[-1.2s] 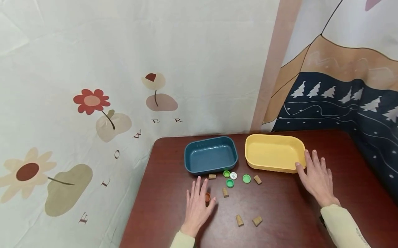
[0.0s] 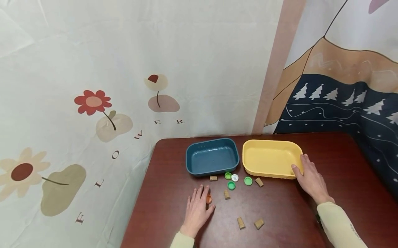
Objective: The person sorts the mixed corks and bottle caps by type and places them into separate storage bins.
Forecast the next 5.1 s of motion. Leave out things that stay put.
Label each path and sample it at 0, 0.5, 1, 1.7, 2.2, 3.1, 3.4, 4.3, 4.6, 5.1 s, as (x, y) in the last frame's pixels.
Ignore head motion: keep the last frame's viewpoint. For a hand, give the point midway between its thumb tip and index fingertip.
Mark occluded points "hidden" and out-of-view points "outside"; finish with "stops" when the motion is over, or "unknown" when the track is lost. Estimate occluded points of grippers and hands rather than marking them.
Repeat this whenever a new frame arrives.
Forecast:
orange bottle cap: (208, 199) (210, 199) (210, 200) (238, 182) (253, 165) (258, 163) (257, 164) (254, 166) stops
left hand: (206, 197) (208, 197) (207, 200) (236, 181) (250, 165) (256, 163) (255, 157) (225, 158) (219, 162) (217, 172)

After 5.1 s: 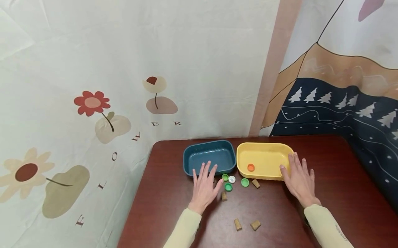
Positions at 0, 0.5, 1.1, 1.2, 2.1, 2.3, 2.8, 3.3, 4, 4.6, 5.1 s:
brown cork: (256, 225) (256, 225) (256, 225) (256, 225) (256, 225) (256, 223) (258, 217) (263, 205) (269, 180) (268, 163) (265, 163)
left hand: (215, 173) (212, 183) (211, 185) (211, 185) (212, 187) (213, 187) (225, 183) (236, 177) (239, 177) unknown
right hand: (281, 160) (268, 175) (250, 200) (248, 203) (247, 223) (249, 227) (252, 219) (257, 207) (263, 180) (261, 164) (259, 163)

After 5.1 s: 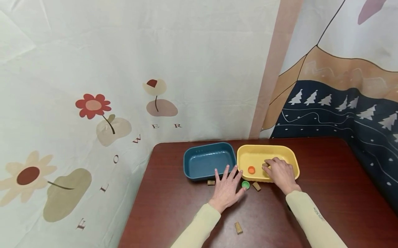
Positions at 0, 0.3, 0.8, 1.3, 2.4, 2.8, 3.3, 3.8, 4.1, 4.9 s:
brown cork: (266, 165) (265, 168) (269, 175) (269, 175) (272, 168) (271, 169) (266, 168) (242, 169) (226, 169) hidden
right hand: (260, 165) (259, 166) (264, 160) (284, 161) (264, 173) (266, 176) (260, 167) (235, 169) (220, 168) (214, 163)

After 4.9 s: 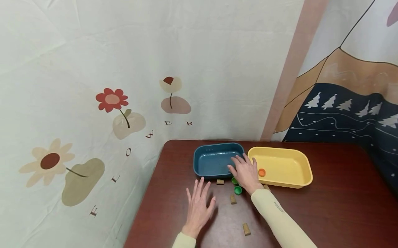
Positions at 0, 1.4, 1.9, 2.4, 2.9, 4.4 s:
dark green bottle cap: (238, 190) (238, 190) (238, 190) (241, 191) (240, 191) (276, 170)
left hand: (207, 191) (232, 194) (239, 191) (235, 191) (235, 191) (271, 170)
right hand: (225, 163) (280, 172) (294, 171) (296, 170) (297, 171) (294, 162)

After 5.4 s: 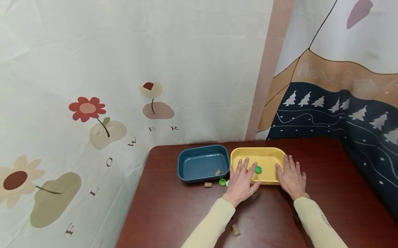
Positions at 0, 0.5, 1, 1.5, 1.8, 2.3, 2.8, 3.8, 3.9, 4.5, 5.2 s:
white bottle cap: (228, 183) (228, 183) (228, 183) (228, 183) (228, 183) (228, 183) (231, 187) (230, 192) hidden hidden hidden
left hand: (253, 173) (237, 180) (225, 187) (232, 195) (234, 196) (233, 191) (233, 194) (228, 194) (228, 195) (228, 196) (234, 188)

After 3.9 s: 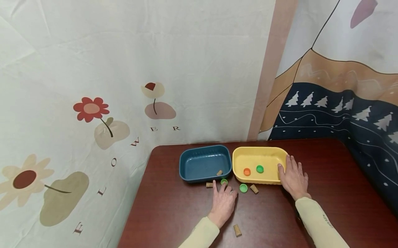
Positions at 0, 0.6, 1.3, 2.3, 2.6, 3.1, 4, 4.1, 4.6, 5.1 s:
left hand: (230, 195) (229, 196) (235, 189) (253, 172) (254, 171) (254, 171) (254, 176) (254, 178) (250, 194) (247, 212)

